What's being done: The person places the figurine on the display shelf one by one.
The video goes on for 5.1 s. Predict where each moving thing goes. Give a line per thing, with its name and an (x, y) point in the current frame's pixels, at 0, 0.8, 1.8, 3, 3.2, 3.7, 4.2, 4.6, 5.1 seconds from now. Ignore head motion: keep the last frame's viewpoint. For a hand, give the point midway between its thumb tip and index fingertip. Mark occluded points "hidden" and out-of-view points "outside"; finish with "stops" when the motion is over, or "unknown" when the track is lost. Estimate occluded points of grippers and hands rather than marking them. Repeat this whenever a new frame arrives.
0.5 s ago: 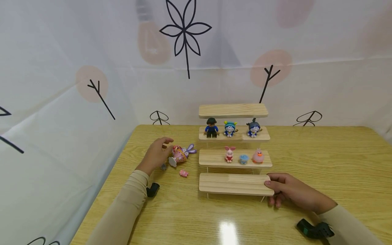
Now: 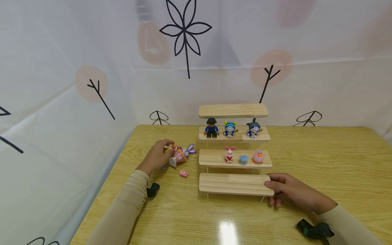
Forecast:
pink bear figurine: (170, 149) (169, 149) (168, 143) (175, 133) (176, 133) (181, 134) (187, 136) (192, 138) (202, 142)
left hand: (180, 147) (180, 147) (176, 138) (182, 131) (183, 131) (188, 132) (195, 136) (199, 139) (208, 140)

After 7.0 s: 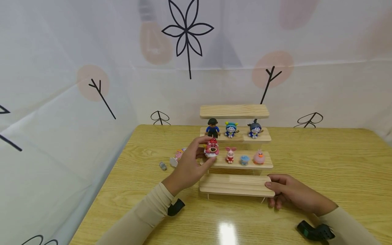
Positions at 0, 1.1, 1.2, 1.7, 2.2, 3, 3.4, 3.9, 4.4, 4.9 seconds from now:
left hand: (220, 149) (215, 145) (212, 143) (198, 136) (191, 142) (190, 149) (191, 150) (192, 151) (191, 152) (190, 147)

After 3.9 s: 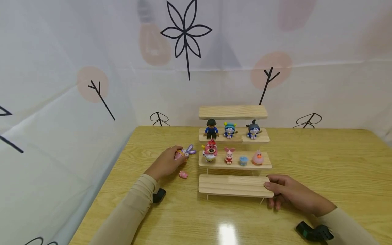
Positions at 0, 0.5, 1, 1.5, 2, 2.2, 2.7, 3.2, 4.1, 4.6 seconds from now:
purple rabbit figurine: (182, 155) (182, 155) (181, 150) (180, 138) (181, 133) (179, 131) (179, 132) (185, 139) (205, 152) (219, 166)
left hand: (191, 152) (191, 153) (189, 148) (187, 136) (188, 131) (186, 129) (185, 130) (193, 138) (213, 153) (228, 167)

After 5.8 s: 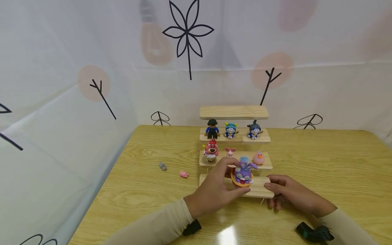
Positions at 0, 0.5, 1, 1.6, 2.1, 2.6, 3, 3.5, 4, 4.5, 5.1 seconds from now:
purple rabbit figurine: (243, 176) (243, 176) (246, 178) (252, 179) stops
left hand: (252, 179) (253, 179) (257, 179) (262, 179) (262, 181) (262, 181) (253, 182) (231, 183) (209, 171) (192, 160) (190, 167)

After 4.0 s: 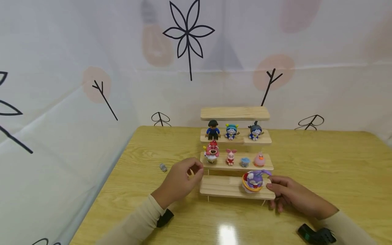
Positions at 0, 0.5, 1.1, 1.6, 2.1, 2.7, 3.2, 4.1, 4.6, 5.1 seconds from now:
tiny pink figurine: (184, 176) (184, 176) (184, 176) (185, 176) (185, 176) (186, 176) (186, 176) (190, 169) (193, 171) (198, 174)
left hand: (209, 172) (193, 161) (191, 168) (192, 173) (192, 175) (193, 177) (193, 178) (197, 171) (200, 174) (206, 175)

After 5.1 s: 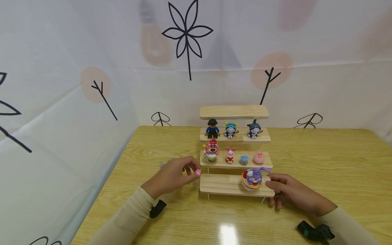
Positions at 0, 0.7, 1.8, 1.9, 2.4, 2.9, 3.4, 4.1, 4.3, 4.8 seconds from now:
tiny pink figurine: (198, 172) (211, 179) (229, 183) stops
left hand: (206, 174) (218, 181) (236, 186) (237, 186) (238, 187) (238, 187) (237, 187) (237, 187) (237, 186) (233, 185)

